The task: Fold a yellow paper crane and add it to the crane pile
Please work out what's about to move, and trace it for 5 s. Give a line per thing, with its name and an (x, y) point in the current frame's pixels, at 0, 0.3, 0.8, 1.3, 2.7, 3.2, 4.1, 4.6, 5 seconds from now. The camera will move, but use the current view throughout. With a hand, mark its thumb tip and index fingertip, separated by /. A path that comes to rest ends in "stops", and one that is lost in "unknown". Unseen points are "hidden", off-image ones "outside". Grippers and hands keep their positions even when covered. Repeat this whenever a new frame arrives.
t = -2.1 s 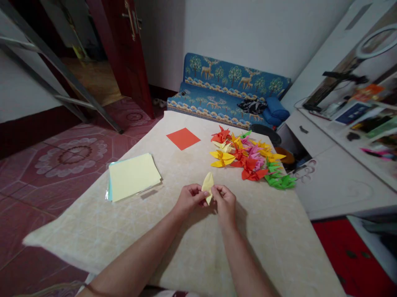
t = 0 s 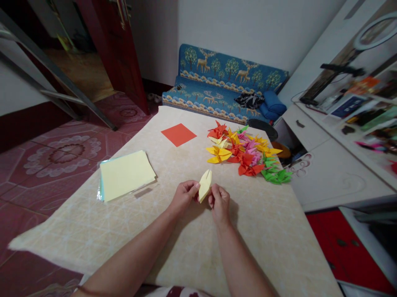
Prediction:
left hand: (202, 184)/(202, 194) (201, 185)/(201, 196) (202, 186)/(205, 188) (200, 184)/(200, 187) (203, 187)/(203, 187) (205, 191)/(206, 193) (202, 188)/(204, 192) (204, 190)/(204, 196) (205, 190)/(204, 196)
right hand: (214, 185)/(210, 195) (206, 191)/(202, 184) (209, 188)/(206, 188) (211, 187)/(207, 188) (209, 186)/(207, 190) (210, 188)/(210, 193) (217, 184)/(211, 185) (215, 187)/(215, 186) (216, 189)/(214, 188)

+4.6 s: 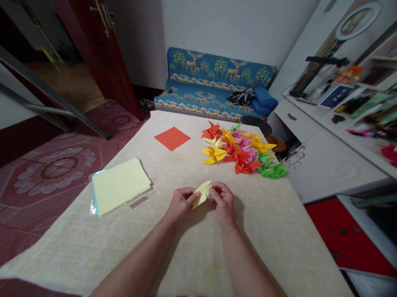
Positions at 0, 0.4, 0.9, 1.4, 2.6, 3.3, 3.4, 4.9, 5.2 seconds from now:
left hand: (201, 194)/(202, 199) (201, 193)/(202, 199) (202, 194)/(202, 200) (202, 193)/(201, 198) (205, 196)/(201, 197) (200, 192)/(201, 197) (199, 191)/(197, 198) (192, 188)/(191, 193) (194, 187)/(193, 194)
right hand: (211, 189)/(212, 187) (213, 190)/(211, 190) (209, 188)/(208, 188) (208, 190)/(207, 194) (211, 192)/(210, 195) (210, 190)/(211, 189) (210, 188)/(212, 192) (214, 192)/(213, 194) (214, 190)/(215, 194)

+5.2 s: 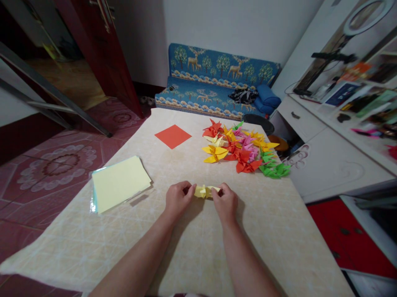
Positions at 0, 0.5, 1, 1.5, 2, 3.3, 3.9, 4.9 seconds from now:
pale yellow paper crane: (203, 191) (205, 190) (205, 189) (205, 192) (205, 189) (206, 189) (202, 189) (204, 179)
left hand: (195, 186)/(193, 192) (194, 185)/(195, 191) (194, 185)/(194, 192) (196, 187)/(197, 193) (195, 184)/(195, 191) (202, 189)/(202, 190) (197, 185)/(199, 191) (195, 174)/(194, 182)
right hand: (215, 189)/(215, 193) (217, 186)/(220, 193) (217, 187)/(221, 194) (214, 188)/(218, 195) (216, 186)/(222, 194) (216, 187)/(219, 192) (213, 186)/(215, 190) (217, 183)/(218, 178)

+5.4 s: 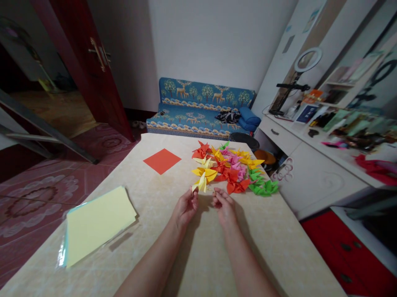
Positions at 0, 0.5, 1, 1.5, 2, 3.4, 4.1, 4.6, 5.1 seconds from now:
pale yellow square paper sheet: (105, 219) (105, 219) (105, 219) (105, 219) (105, 219) (104, 214) (103, 213) (194, 225) (196, 226)
left hand: (195, 187)/(196, 190) (196, 186)/(196, 187) (193, 183)/(193, 181) (186, 192)/(186, 190) (147, 229)/(154, 224) (116, 234)/(113, 220) (109, 220)/(108, 219) (207, 244)/(206, 247) (200, 240)/(205, 234)
right hand: (215, 193)/(216, 190) (220, 189)/(217, 186) (221, 188)/(219, 185) (226, 188)/(227, 185) (223, 197)/(226, 193) (221, 198)/(221, 196) (220, 199)/(220, 196) (221, 198)/(219, 193) (214, 192)/(211, 188)

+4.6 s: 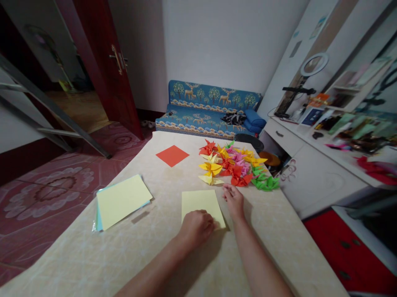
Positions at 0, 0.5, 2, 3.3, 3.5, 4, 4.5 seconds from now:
pale yellow paper crane: (210, 179) (211, 179) (273, 193) stops
pale yellow square paper sheet: (202, 209) (203, 209) (203, 209) (203, 209) (201, 205) (207, 210) (210, 214)
left hand: (213, 224)/(212, 227) (207, 221)/(211, 216) (206, 217)/(210, 215) (205, 232)/(214, 221) (201, 223)/(209, 218) (196, 223)/(207, 224) (195, 223)/(201, 224)
right hand: (225, 189)/(224, 185) (219, 183)/(217, 180) (285, 196)/(285, 195) (230, 223)/(224, 210) (231, 225)/(224, 209) (229, 225)/(219, 223) (232, 234)/(220, 227)

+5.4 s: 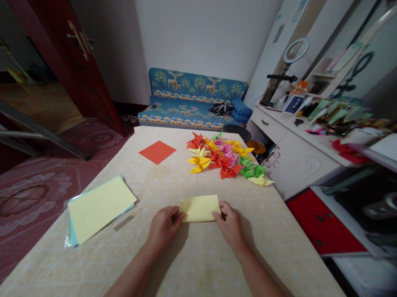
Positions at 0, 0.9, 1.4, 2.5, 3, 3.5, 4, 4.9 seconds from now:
left hand: (183, 214)/(178, 222) (183, 211)/(182, 215) stops

